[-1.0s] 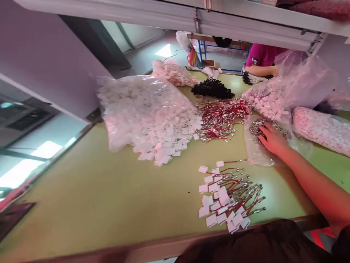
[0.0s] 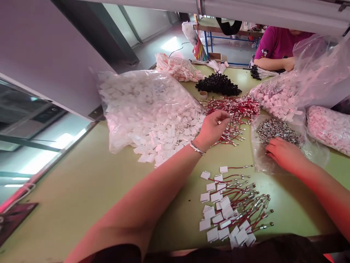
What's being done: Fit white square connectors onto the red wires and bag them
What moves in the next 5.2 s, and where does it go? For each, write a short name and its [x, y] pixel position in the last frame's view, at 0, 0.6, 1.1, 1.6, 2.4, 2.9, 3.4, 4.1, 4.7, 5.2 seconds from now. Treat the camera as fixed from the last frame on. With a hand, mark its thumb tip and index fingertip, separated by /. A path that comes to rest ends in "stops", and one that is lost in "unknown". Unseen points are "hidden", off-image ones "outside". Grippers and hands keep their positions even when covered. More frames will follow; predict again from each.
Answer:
red wire with metal ends: [226, 121] [231, 138] [231, 143] [235, 149] [231, 146] [234, 147] [233, 144] [232, 146] [232, 156] [226, 168]
white square connector: hidden hidden hidden hidden hidden [197, 138] [222, 142] [224, 147] [227, 156] [215, 168]
left hand: [229, 120]/[230, 120] [229, 140]/[229, 147] [230, 145]/[229, 154] [230, 150]/[230, 151] [196, 139]/[202, 141] [196, 138]/[198, 139] [223, 141]/[223, 140] [226, 146]/[224, 146] [230, 155]/[228, 156] [204, 131]/[208, 132]
right hand: [271, 152]/[270, 155] [238, 138]/[236, 140] [235, 143]/[231, 146] [238, 149]/[241, 155] [238, 149]/[234, 153] [236, 149]/[235, 152] [238, 144]/[236, 147] [240, 146]/[241, 154] [233, 157]/[234, 162] [232, 163]/[234, 172]

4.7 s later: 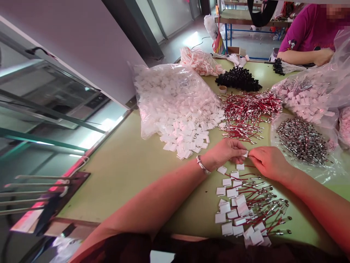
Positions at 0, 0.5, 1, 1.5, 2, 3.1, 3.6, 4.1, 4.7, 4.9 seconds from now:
red wire with metal ends: [249, 155] [242, 166] [249, 169] [249, 169] [249, 169] [249, 169] [249, 169] hidden hidden hidden
white square connector: [244, 153] [232, 164] [232, 163] [232, 163] [232, 163] [232, 163] [232, 163] hidden hidden hidden
white square connector: hidden hidden [220, 118] [236, 132] [221, 115] [240, 136] [241, 142] [240, 151] hidden hidden
red wire with metal ends: hidden hidden hidden hidden [251, 133] [249, 137] [250, 144] [248, 152] hidden hidden
left hand: [248, 153]/[246, 154] [222, 126]/[226, 127] [223, 123]/[221, 120] [240, 136]/[238, 131] [228, 120]/[225, 115] [242, 139]/[243, 134] [244, 146]/[245, 141] [242, 155]/[248, 151] [253, 154]/[250, 156] [248, 148]/[251, 151]
right hand: [251, 156]/[251, 160] [250, 162]/[251, 171] [283, 144]/[286, 146] [283, 144]/[284, 147] [253, 134]/[250, 136] [252, 139]/[248, 141] [251, 144]/[251, 148] [246, 153]/[249, 157] [286, 152]/[287, 155] [287, 150]/[288, 153]

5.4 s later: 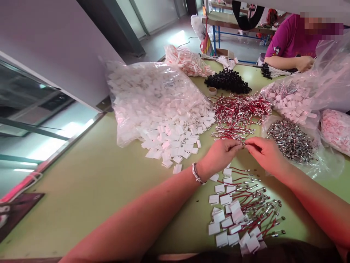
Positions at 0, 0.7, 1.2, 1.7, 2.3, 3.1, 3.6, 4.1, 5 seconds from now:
red wire with metal ends: [243, 145] [246, 160] [247, 142] hidden hidden hidden hidden hidden hidden
left hand: [241, 146]/[237, 156] [238, 160]/[239, 163] [247, 174]/[238, 177] [239, 151]/[252, 141] [239, 145]/[239, 151] [240, 148]/[240, 155] [241, 149]/[243, 149] [238, 144]/[237, 148] [248, 143]/[244, 152]
right hand: [247, 146]/[243, 147] [248, 161]/[251, 168] [251, 139]/[250, 142] [245, 149]/[243, 152] [268, 136]/[267, 138] [249, 150]/[244, 153] [258, 140]/[258, 146] [272, 144]/[272, 145] [252, 138]/[248, 138]

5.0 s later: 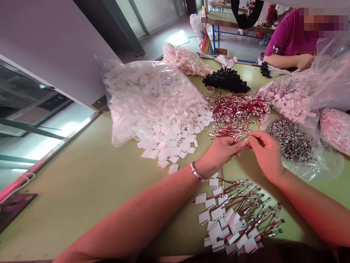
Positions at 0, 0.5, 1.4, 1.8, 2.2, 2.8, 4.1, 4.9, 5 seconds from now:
red wire with metal ends: [245, 141] [239, 141] [241, 148] [237, 146] hidden hidden hidden hidden hidden
white square connector: hidden hidden hidden hidden hidden [204, 139] [228, 144] [236, 195] [236, 195]
left hand: [245, 143]/[241, 151] [239, 139]/[230, 151] [238, 148]/[238, 154] [234, 150]/[235, 156] [207, 132]/[216, 123] [206, 141]/[205, 145] [229, 143]/[229, 143] [235, 166]/[232, 166] [211, 148]/[213, 148]
right hand: [250, 137]/[246, 137] [247, 145]/[241, 143] [246, 148]/[245, 153] [243, 147]/[231, 132] [228, 142]/[222, 133] [233, 144]/[238, 150] [238, 143]/[238, 150] [241, 140]/[238, 139] [241, 141]/[235, 142]

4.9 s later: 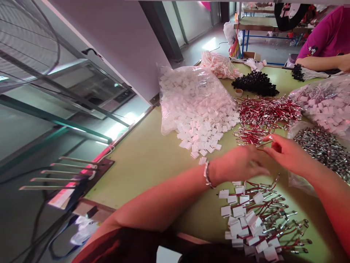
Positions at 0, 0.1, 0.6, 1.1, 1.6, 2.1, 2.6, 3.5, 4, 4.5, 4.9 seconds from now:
white square connector: hidden hidden [230, 132] [253, 143] [254, 149] [253, 148] [254, 155] [275, 174] stops
white square connector: hidden hidden hidden hidden hidden hidden hidden hidden [220, 145] [249, 141] [249, 144]
left hand: [261, 169]/[256, 169] [238, 147]/[239, 148] [232, 134]/[232, 137] [255, 143]/[254, 141] [255, 149]/[258, 148] [255, 151]/[257, 150] [255, 157]/[256, 159] [249, 164]/[246, 171] [215, 147]/[220, 147] [252, 146]/[251, 141] [252, 148]/[253, 143]
right hand: [268, 144]/[264, 143] [268, 145]/[261, 146] [267, 147]/[264, 146] [265, 145]/[261, 145] [263, 150]/[261, 155] [260, 148]/[262, 155] [262, 154]/[265, 162] [264, 150]/[263, 153] [261, 152]/[260, 157] [262, 145]/[260, 150] [265, 143]/[260, 148]

